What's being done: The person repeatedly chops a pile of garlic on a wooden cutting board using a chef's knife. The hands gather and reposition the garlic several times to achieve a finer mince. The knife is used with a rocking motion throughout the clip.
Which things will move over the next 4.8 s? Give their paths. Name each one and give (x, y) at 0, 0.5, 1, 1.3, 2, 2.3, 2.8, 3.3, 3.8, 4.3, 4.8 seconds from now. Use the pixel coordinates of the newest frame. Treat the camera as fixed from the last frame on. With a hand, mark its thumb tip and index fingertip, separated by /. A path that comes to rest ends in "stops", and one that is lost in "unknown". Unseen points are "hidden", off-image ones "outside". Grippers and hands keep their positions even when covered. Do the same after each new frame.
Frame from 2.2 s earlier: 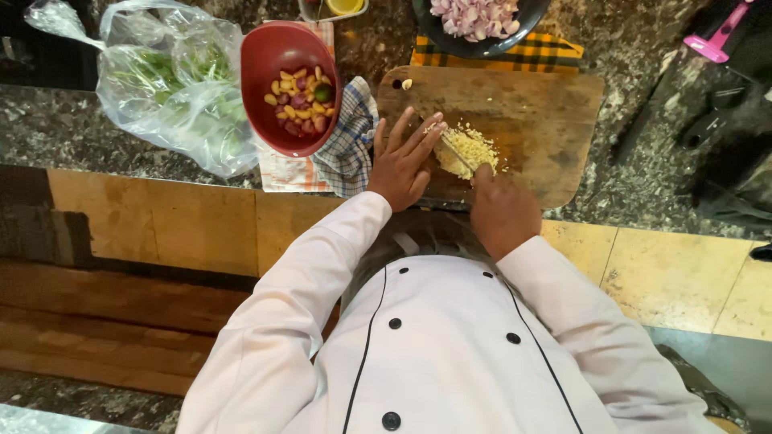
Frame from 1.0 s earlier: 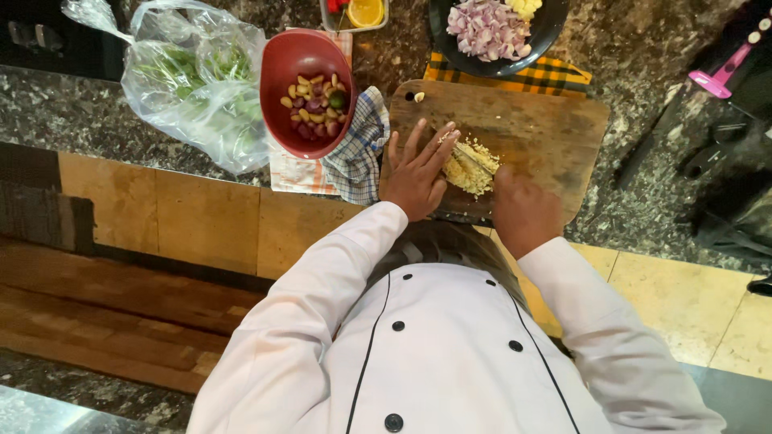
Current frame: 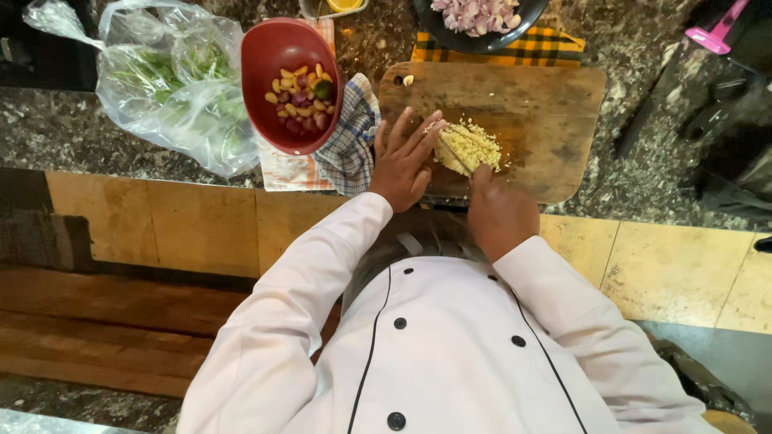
chef's knife with black handle: (463, 164) (459, 163) (453, 163) (455, 165) (465, 161) (474, 163) (481, 154) (485, 149) (477, 157) (468, 168) (456, 172)
left hand: (424, 167)/(444, 123) (418, 171)/(438, 127) (413, 170)/(433, 127) (413, 171)/(432, 126) (424, 179)/(441, 135) (432, 182)/(447, 136) (437, 179)/(452, 132) (439, 176)/(453, 128) (436, 179)/(451, 131) (426, 178)/(446, 135) (411, 172)/(437, 131)
right hand: (475, 186)/(488, 183) (479, 191)/(485, 169) (467, 186)/(478, 177) (475, 191)/(481, 182) (489, 182)/(490, 174) (500, 186)/(499, 178) (508, 167)/(509, 164) (512, 159)/(515, 156) (500, 176)/(504, 170) (489, 196)/(493, 171) (476, 202)/(481, 182)

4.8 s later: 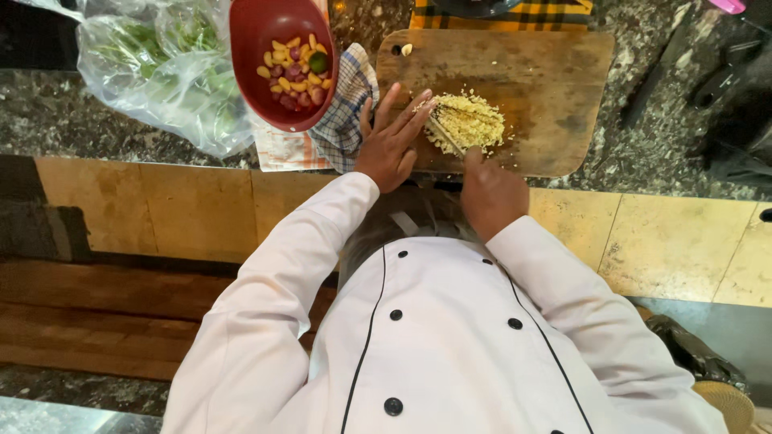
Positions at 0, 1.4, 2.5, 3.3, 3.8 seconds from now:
chef's knife with black handle: (455, 146) (489, 128) (497, 161) (460, 163) (512, 136)
left hand: (408, 146)/(435, 102) (472, 187)/(486, 145) (441, 118)/(448, 106) (417, 141)/(432, 124) (458, 144)/(464, 108)
right hand: (476, 176)/(481, 156) (498, 171)/(490, 170) (525, 175)/(544, 176) (486, 171)/(505, 167) (525, 173)/(534, 165)

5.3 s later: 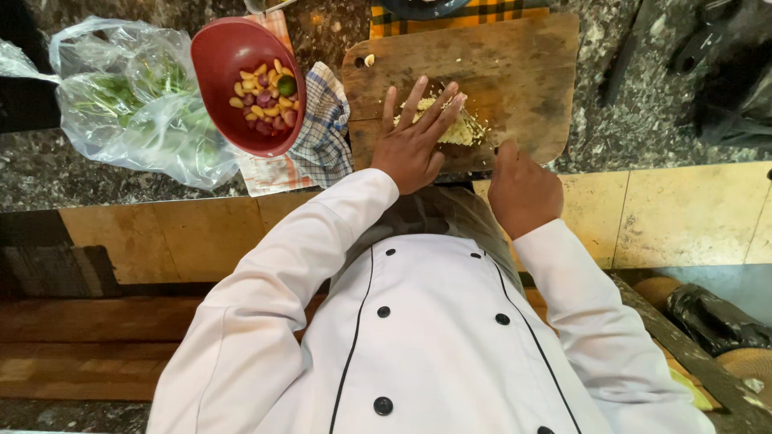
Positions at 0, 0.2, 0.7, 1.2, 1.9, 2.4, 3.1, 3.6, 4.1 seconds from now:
chef's knife with black handle: (484, 135) (486, 132) (472, 135) (463, 135) (456, 132) (449, 132) (440, 131) (430, 134) (420, 133)
left hand: (437, 149)/(462, 98) (437, 151)/(462, 95) (430, 147)/(459, 95) (422, 146)/(452, 91) (412, 143)/(440, 90) (403, 143)/(429, 92) (394, 142)/(421, 90) (385, 139)/(413, 93) (376, 143)/(405, 93)
right hand: (496, 161)/(508, 165) (500, 158)/(514, 159) (479, 163)/(492, 165) (468, 162)/(482, 164) (464, 159)/(478, 155) (457, 158)/(469, 164) (445, 159)/(459, 152) (434, 161)/(448, 158) (424, 164)/(440, 152)

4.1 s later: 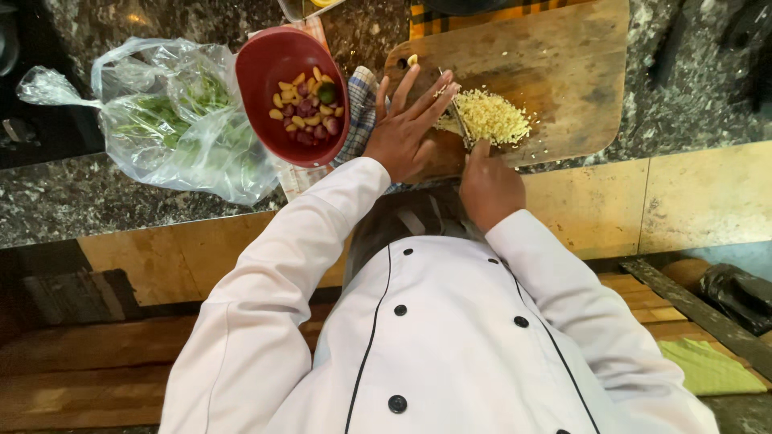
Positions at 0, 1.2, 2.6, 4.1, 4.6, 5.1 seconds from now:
chef's knife with black handle: (463, 129) (474, 126) (495, 126) (567, 116) (559, 122) (560, 98)
pile of minced garlic: (490, 118) (490, 118) (473, 113) (484, 117) stops
left hand: (423, 142)/(455, 88) (429, 150)/(447, 94) (537, 157)/(529, 119) (493, 131)/(495, 93) (487, 111)/(481, 102) (488, 104)/(493, 96)
right hand: (469, 160)/(485, 146) (495, 152)/(506, 150) (532, 155)/(540, 133) (596, 144)/(586, 151) (588, 145)/(579, 154) (585, 129)/(583, 122)

